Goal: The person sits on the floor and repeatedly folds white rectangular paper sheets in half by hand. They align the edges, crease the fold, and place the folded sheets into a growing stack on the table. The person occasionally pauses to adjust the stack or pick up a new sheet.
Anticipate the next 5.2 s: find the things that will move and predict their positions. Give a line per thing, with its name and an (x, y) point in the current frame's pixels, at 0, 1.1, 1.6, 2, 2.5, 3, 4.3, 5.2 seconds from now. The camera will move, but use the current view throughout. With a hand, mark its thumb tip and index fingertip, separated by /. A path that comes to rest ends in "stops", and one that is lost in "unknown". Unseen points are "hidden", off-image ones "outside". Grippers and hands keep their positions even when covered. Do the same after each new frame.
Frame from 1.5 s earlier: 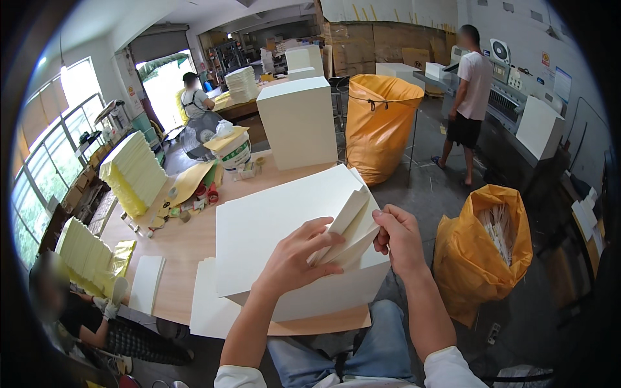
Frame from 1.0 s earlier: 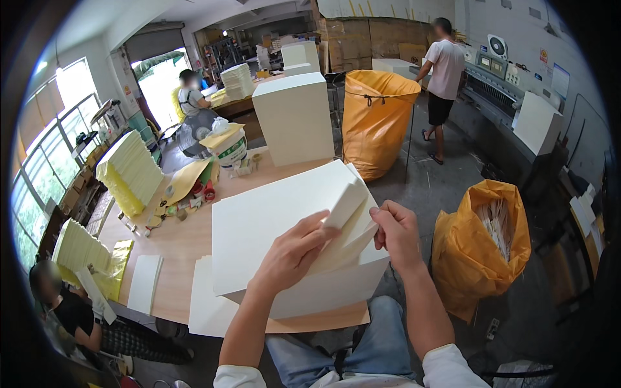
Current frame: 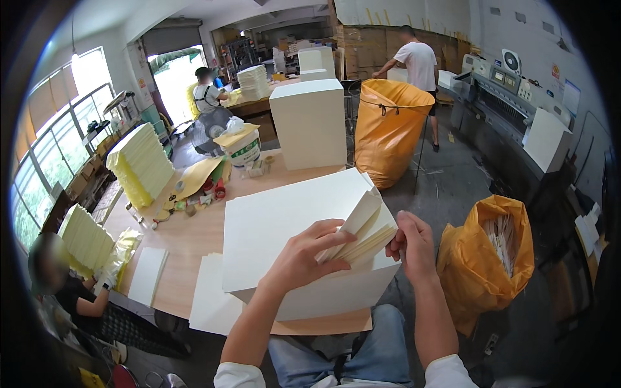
left hand: (348, 268)/(356, 239) (360, 260)/(360, 231) (356, 250)/(370, 217) (351, 256)/(363, 243) (351, 270)/(360, 242) (346, 258)/(356, 243) (350, 267)/(359, 243) (354, 269)/(367, 245)
right hand: (398, 216)/(402, 237) (375, 269)/(377, 254) (402, 234)/(416, 246) (392, 220)/(399, 240) (391, 219)/(400, 241) (389, 218)/(393, 240) (390, 221)/(393, 240) (364, 271)/(367, 254)

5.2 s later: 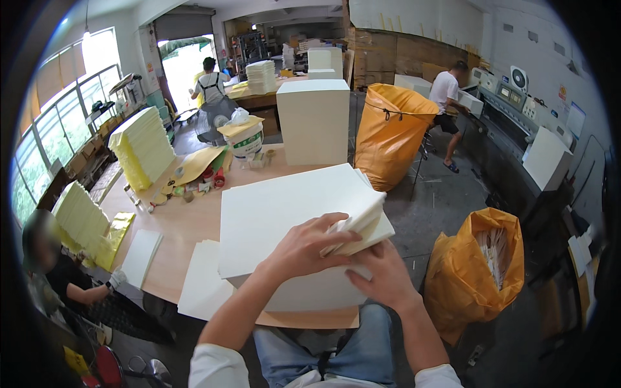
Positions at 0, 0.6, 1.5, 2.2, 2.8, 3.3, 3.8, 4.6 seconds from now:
bunch of white paper sheets: (296, 215) (288, 222) (234, 260) (202, 282) stops
bunch of white paper sheets: hidden hidden hidden hidden hidden (289, 223) (297, 222) (302, 223)
left hand: (346, 263)/(360, 240) (222, 263)/(221, 256) (226, 308)/(228, 292) (217, 312)/(217, 308) (210, 319)/(207, 319) (331, 239)/(337, 231) (326, 246)/(332, 237) (331, 267)/(333, 229)
right hand: (356, 266)/(360, 250) (341, 284)/(349, 253) (353, 272)/(361, 247) (363, 272)/(375, 242) (401, 256)/(409, 239) (401, 247)/(398, 245) (390, 231)/(403, 248) (386, 209)/(388, 236)

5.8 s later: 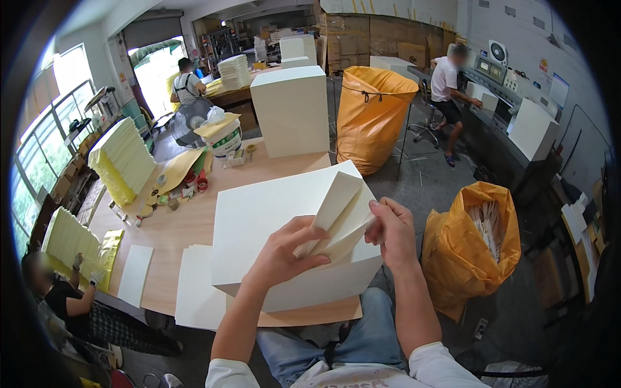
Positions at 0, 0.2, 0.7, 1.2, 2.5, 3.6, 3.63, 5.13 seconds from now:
left hand: (322, 253)/(329, 235) (323, 251)/(327, 228) (324, 259)/(328, 231) (322, 260)/(326, 237) (322, 259)/(326, 237) (328, 266)/(331, 235) stops
right hand: (373, 200)/(379, 223) (366, 204)/(374, 226) (381, 214)/(389, 230) (333, 271)/(331, 252) (360, 207)/(371, 230) (368, 207)/(374, 229) stops

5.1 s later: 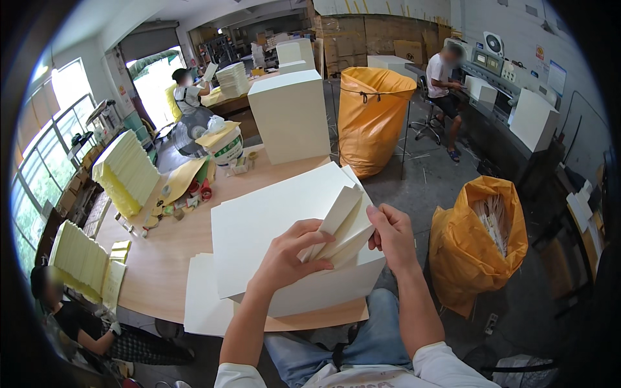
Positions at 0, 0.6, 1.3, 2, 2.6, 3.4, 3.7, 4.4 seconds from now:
left hand: (330, 267)/(333, 240) (332, 264)/(337, 239) (330, 265)/(336, 240) (331, 269)/(341, 238) (336, 258)/(334, 228) (343, 246)/(355, 238) (346, 246)/(354, 238) (341, 267)/(344, 241)
right hand: (370, 206)/(376, 231) (370, 207)/(377, 229) (374, 209)/(381, 232) (342, 275)/(336, 259) (372, 256)/(380, 250) (388, 208)/(396, 226) (391, 209)/(398, 228) (374, 216)/(383, 235)

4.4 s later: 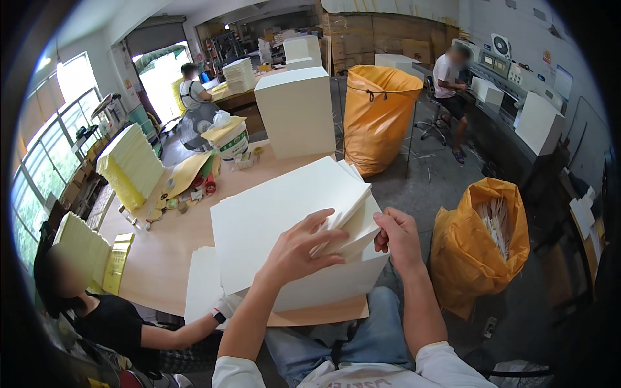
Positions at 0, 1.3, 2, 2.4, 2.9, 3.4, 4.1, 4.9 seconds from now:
bunch of white paper sheets: (286, 219) (283, 222) (283, 219) (284, 219) (287, 221) (290, 216) (309, 229) (195, 276)
left hand: (343, 263)/(347, 237) (336, 260)/(343, 239) (332, 253)/(343, 235) (335, 258)/(344, 239) (340, 260)/(348, 237) (262, 268)/(255, 244) (271, 282)/(282, 272) (204, 315)/(202, 306)
right hand: (377, 213)/(385, 233) (376, 212)/(380, 234) (371, 214)/(377, 234) (372, 213)/(377, 231) (351, 268)/(355, 250) (342, 281)/(347, 251) (356, 259)/(361, 236) (354, 261)/(362, 235)

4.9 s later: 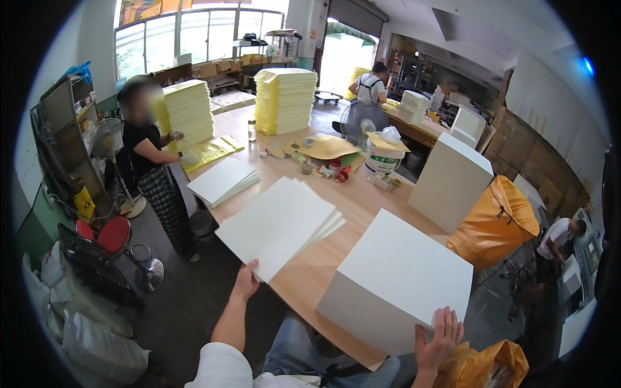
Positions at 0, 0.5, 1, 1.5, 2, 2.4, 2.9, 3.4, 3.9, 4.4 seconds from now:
bunch of white paper sheets: (277, 227) (283, 251) stops
left hand: (256, 261)/(259, 252) (263, 275)/(269, 276) (347, 246)/(351, 234) (429, 306)/(434, 304) (430, 307)/(436, 303) (430, 305)/(437, 302) (430, 305)/(438, 301) (429, 305)/(439, 300) (432, 310)/(440, 299) (417, 319)/(438, 298)
right hand: (419, 326)/(440, 312) (420, 329)/(441, 315) (462, 331)/(460, 325) (457, 335)/(456, 346) (480, 311)/(472, 327) (480, 305)/(471, 324) (480, 303)/(471, 322) (479, 300)/(470, 320) (478, 300)/(469, 318) (473, 298)/(464, 316)

